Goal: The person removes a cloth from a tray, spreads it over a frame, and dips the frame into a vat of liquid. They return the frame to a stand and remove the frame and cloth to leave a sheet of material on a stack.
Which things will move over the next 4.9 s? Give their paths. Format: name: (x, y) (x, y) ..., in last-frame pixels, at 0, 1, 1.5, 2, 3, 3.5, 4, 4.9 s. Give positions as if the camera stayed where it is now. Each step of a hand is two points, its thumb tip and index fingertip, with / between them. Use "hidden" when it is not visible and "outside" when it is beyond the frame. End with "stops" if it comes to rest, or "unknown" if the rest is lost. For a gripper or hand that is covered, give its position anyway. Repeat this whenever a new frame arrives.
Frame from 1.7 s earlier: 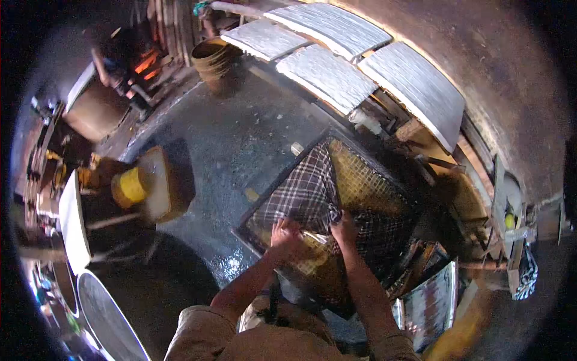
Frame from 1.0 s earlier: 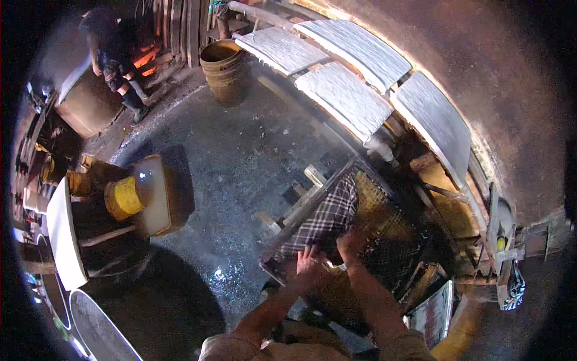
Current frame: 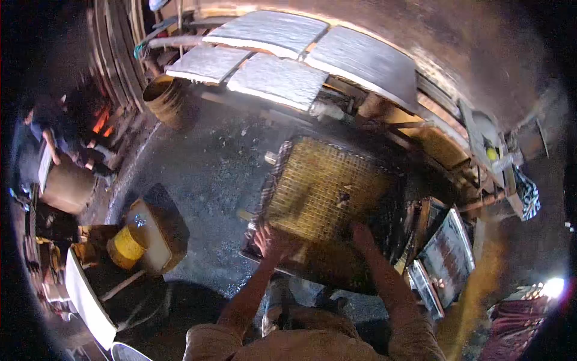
dark plaid cloth: (326, 212) (326, 212) (326, 212) (326, 212) (330, 213) (358, 170) (340, 194) (316, 255)
yellow woven bamboo mat: (323, 206) (514, 202) (445, 259) stops
long white strip: hidden (338, 246) (338, 246) (338, 246) (346, 188) (387, 114) hidden hidden
right hand: (351, 231)/(350, 222) (470, 294)/(476, 285) (436, 318)/(436, 317) (389, 269)/(391, 262) (422, 205)/(418, 200) (456, 137)/(451, 132) (408, 176)/(412, 163) (366, 315)/(366, 312)

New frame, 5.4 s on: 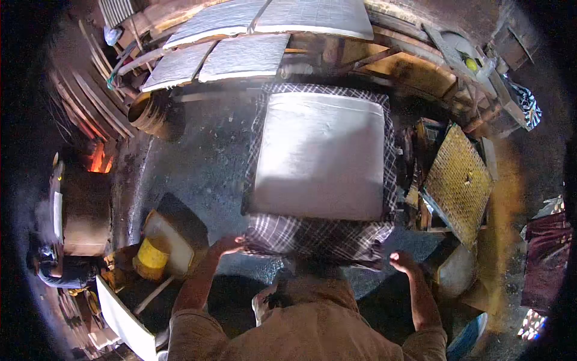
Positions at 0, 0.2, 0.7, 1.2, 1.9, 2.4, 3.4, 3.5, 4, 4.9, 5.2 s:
dark plaid cloth: (318, 190) (321, 158) (323, 153) (325, 151) (321, 154) (319, 158) (317, 149) (324, 155) (311, 163) (322, 158) (322, 158)
left hand: (242, 241)/(243, 239) (234, 202)/(233, 199) (254, 126)/(249, 137) (253, 125)/(248, 137) (250, 125)/(246, 131) (240, 133)/(235, 137) (233, 108)/(233, 109) (246, 146)/(245, 151) (223, 183)/(230, 183) (240, 199)/(239, 196) (252, 186)/(248, 187)
right hand: (390, 258)/(392, 255) (397, 209)/(397, 206) (393, 115)/(393, 116) (400, 102)/(398, 107) (393, 186)/(390, 181) (393, 207)/(391, 209) (408, 214)/(406, 213) (404, 202)/(404, 199) (393, 214)/(399, 208) (383, 220)/(397, 213) (388, 197)/(396, 193)

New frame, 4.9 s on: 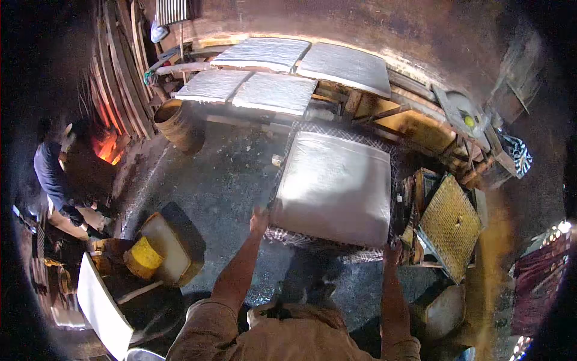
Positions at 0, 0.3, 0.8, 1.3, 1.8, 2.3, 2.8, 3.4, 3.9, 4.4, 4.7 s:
left hand: (265, 207)/(262, 206) (268, 204)/(263, 206) (276, 199)/(265, 206) (271, 200)/(263, 205) (276, 199)/(268, 194) (279, 195)/(269, 201) (277, 194)/(267, 202) (276, 196)/(268, 203) (275, 200)/(270, 198) (268, 206)/(268, 194) (271, 205)/(268, 196)
right hand: (385, 242)/(397, 238) (388, 228)/(395, 226) (392, 221)/(396, 225) (384, 234)/(390, 226) (392, 227)/(398, 227) (386, 229)/(394, 226) (387, 230)/(395, 225) (393, 221)/(393, 229) stops

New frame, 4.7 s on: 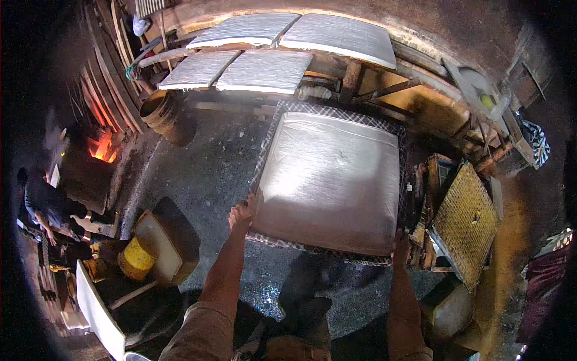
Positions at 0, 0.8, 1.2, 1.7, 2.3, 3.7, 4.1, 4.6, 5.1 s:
right hand: (400, 227)/(402, 232) (396, 228)/(402, 234) (394, 232)/(401, 230) (395, 239)/(404, 228) (400, 227)/(402, 236) stops

